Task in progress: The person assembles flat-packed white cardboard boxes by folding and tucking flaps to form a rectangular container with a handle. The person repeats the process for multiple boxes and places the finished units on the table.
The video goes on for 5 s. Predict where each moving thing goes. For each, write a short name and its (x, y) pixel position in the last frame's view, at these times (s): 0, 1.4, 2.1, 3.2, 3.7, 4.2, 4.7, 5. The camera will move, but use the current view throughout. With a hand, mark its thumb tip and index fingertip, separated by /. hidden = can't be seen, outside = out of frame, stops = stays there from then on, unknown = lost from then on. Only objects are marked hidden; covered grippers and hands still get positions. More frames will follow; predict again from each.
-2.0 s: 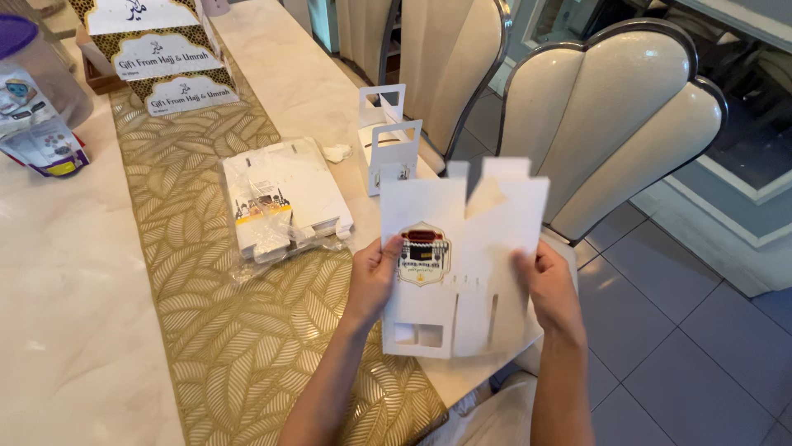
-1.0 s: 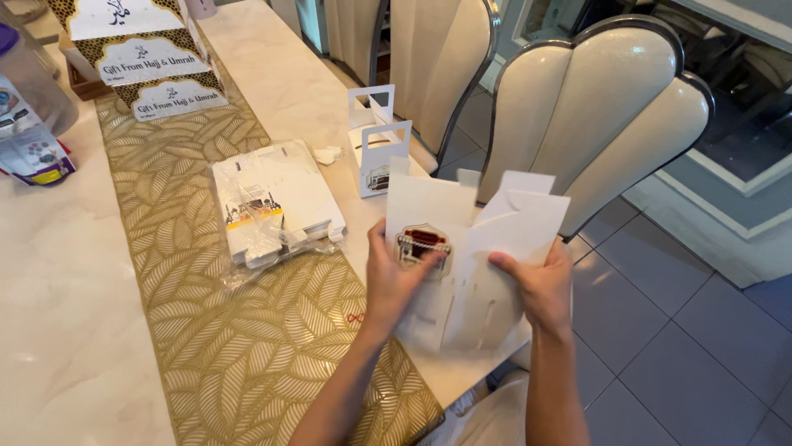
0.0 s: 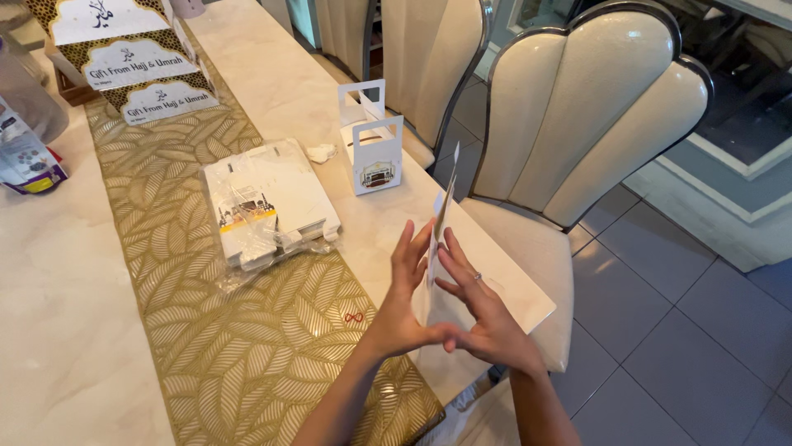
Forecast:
white printed cardboard gift box: (437, 254) (444, 267) (429, 271) (433, 268) (417, 293) (421, 312) (450, 340) (432, 330)
left hand: (455, 336)/(408, 225) (433, 306)/(360, 220) (423, 308)/(351, 221) (426, 315)/(360, 221) (369, 303)/(345, 210) (373, 286)/(389, 223) (395, 315)/(420, 245) (378, 314)/(404, 242)
right hand: (443, 348)/(445, 254) (466, 251)/(484, 224) (436, 291)/(442, 254) (459, 279)/(455, 265) (592, 283)/(585, 235) (493, 229)/(482, 224) (489, 239)/(487, 240) (459, 263)/(473, 251)

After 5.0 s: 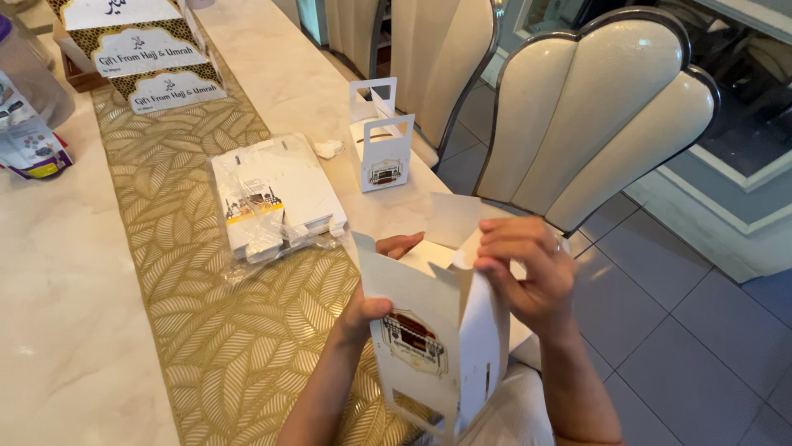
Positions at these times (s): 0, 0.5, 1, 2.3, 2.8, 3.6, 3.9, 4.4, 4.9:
white printed cardboard gift box: (439, 325) (429, 328) (423, 323) (428, 315) (446, 296) (461, 317) (467, 319) (451, 301) (438, 284)
left hand: (385, 308)/(412, 237) (369, 314)/(420, 238) (373, 299)/(411, 231) (367, 310)/(412, 235) (415, 352)/(403, 239) (442, 381)/(435, 280) (450, 375)/(441, 286) (443, 361)/(404, 266) (440, 342)/(408, 276)
right hand: (470, 258)/(484, 248) (467, 318)/(460, 293) (464, 304)/(462, 298) (477, 295)/(477, 287) (492, 263)/(505, 226) (471, 268)/(466, 247) (450, 276)/(442, 262) (545, 261)/(513, 227) (482, 317)/(478, 301)

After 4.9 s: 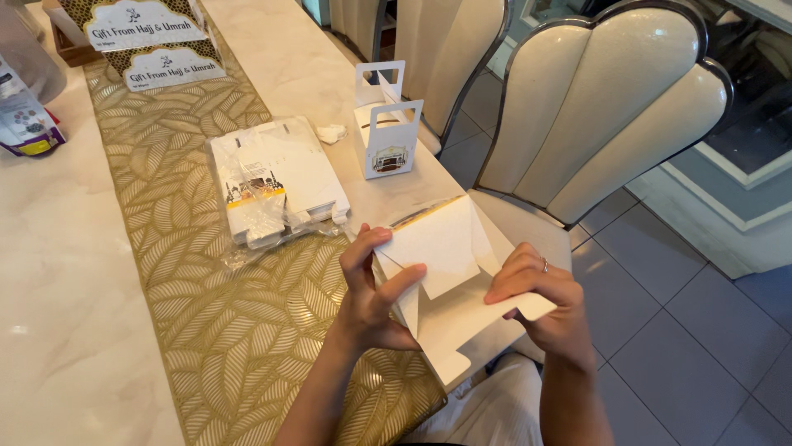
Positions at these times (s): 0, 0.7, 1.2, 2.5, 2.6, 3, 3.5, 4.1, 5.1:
white printed cardboard gift box: (448, 279) (466, 312) (437, 307) (429, 275) (424, 278) (435, 275) (428, 269) (425, 273) (449, 256)
left hand: (447, 336)/(418, 270) (434, 270)/(424, 271) (405, 255)/(415, 259) (435, 321)/(366, 209) (433, 319)/(363, 208) (444, 326)/(378, 214) (444, 313)/(375, 215) (428, 305)/(369, 204) (446, 324)/(420, 238)
right hand: (493, 314)/(489, 297) (478, 243)/(516, 218) (452, 285)/(451, 264) (438, 306)/(434, 251) (441, 297)/(432, 255) (444, 296)/(433, 291) (440, 294)/(434, 285) (472, 266)/(473, 255) (532, 266)/(524, 261)

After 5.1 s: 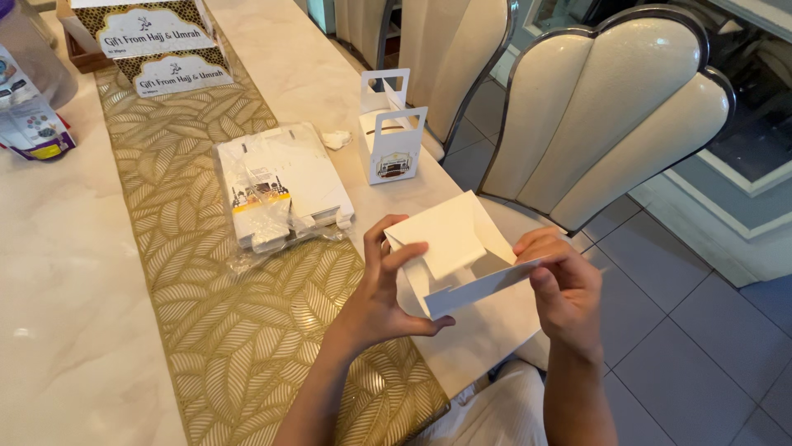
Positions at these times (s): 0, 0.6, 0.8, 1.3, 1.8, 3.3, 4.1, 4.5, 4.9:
white printed cardboard gift box: (452, 260) (451, 260) (447, 255) (437, 243) (457, 271) (471, 293) (461, 283) (452, 279) (443, 273)
left hand: (449, 328)/(423, 242) (448, 324)/(428, 262) (445, 323)/(427, 260) (444, 310)/(419, 255) (444, 328)/(400, 248) (446, 365)/(400, 260) (446, 352)/(408, 245) (442, 343)/(423, 286) (445, 330)/(406, 254)
right hand: (534, 270)/(526, 266) (493, 250)/(510, 230) (494, 250)/(504, 225) (485, 255)/(497, 213) (613, 276)/(535, 296) (515, 272)/(516, 242) (503, 321)/(511, 311) (510, 300)/(523, 308) (494, 309)/(528, 304)

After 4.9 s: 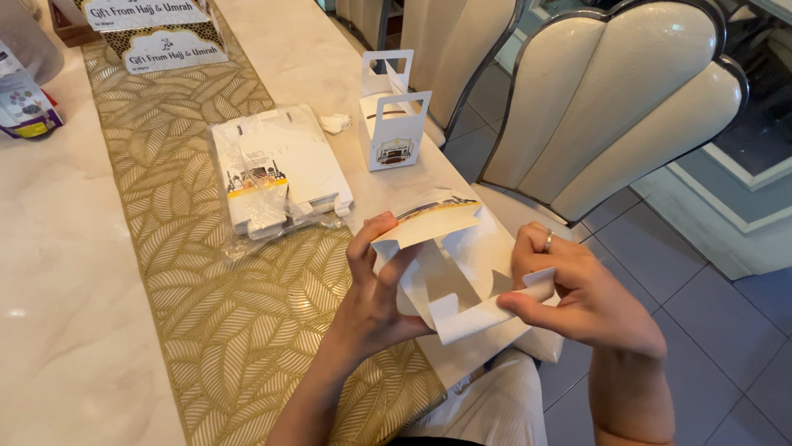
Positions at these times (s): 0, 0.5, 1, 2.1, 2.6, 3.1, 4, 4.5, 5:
white printed cardboard gift box: (452, 266) (439, 242) (444, 246) (426, 249) (428, 251) (427, 249) (423, 245) (424, 250) (427, 252)
left hand: (451, 323)/(415, 245) (450, 313)/(416, 248) (452, 319)/(411, 243) (429, 310)/(400, 250) (422, 325)/(426, 292) (414, 263)/(409, 242) (405, 291)/(414, 263) (406, 266)/(421, 246) (426, 281)/(430, 230)
right hand: (504, 305)/(538, 300) (491, 285)/(509, 252) (482, 266)/(511, 198) (430, 308)/(459, 251) (432, 302)/(448, 248) (433, 315)/(438, 254) (430, 308)/(448, 241) (438, 310)/(451, 240) (438, 312)/(447, 246)

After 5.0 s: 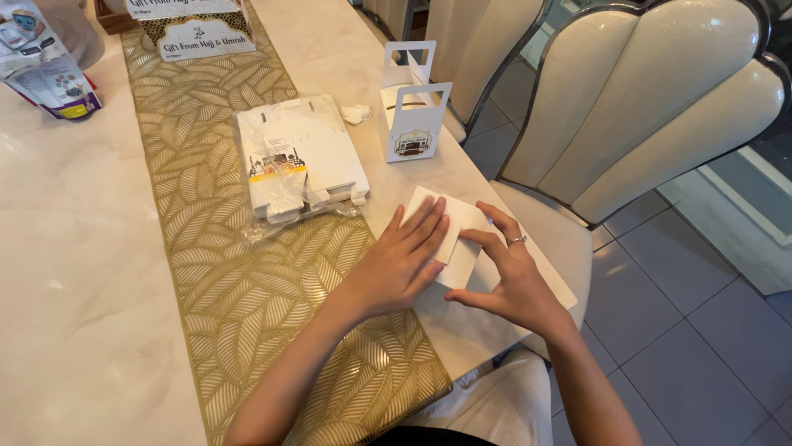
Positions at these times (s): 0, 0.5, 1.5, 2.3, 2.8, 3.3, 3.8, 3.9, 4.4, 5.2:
white printed cardboard gift box: (442, 239) (442, 248) (452, 267) (459, 273) (461, 292) (460, 297) (458, 269) (459, 268) (458, 260) (456, 257)
left hand: (439, 267)/(446, 218) (434, 293)/(449, 244) (428, 329)/(454, 257) (432, 340)/(434, 236) (421, 346)/(446, 229) (412, 345)/(448, 234) (424, 333)/(455, 259) (427, 332)/(455, 265) (431, 315)/(457, 253) (430, 314)/(452, 246)
right hand: (450, 300)/(462, 234) (464, 311)/(477, 232) (469, 335)/(477, 223) (496, 269)/(504, 237) (481, 273)/(463, 245) (472, 273)/(470, 253) (485, 339)/(477, 212) (489, 348)/(476, 217) (498, 228)/(475, 211) (487, 313)/(467, 212)

